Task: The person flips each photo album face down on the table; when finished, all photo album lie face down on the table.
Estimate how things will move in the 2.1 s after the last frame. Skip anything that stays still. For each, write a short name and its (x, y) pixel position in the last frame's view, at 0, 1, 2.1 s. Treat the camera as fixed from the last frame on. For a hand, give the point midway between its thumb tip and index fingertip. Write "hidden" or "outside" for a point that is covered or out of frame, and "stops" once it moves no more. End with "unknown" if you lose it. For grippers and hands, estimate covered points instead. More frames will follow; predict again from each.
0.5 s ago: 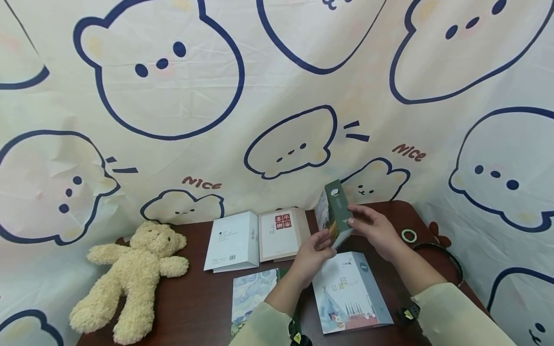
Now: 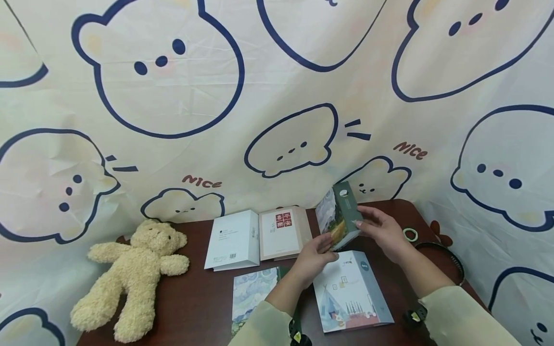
right hand: (351, 215) (364, 224) (363, 232)

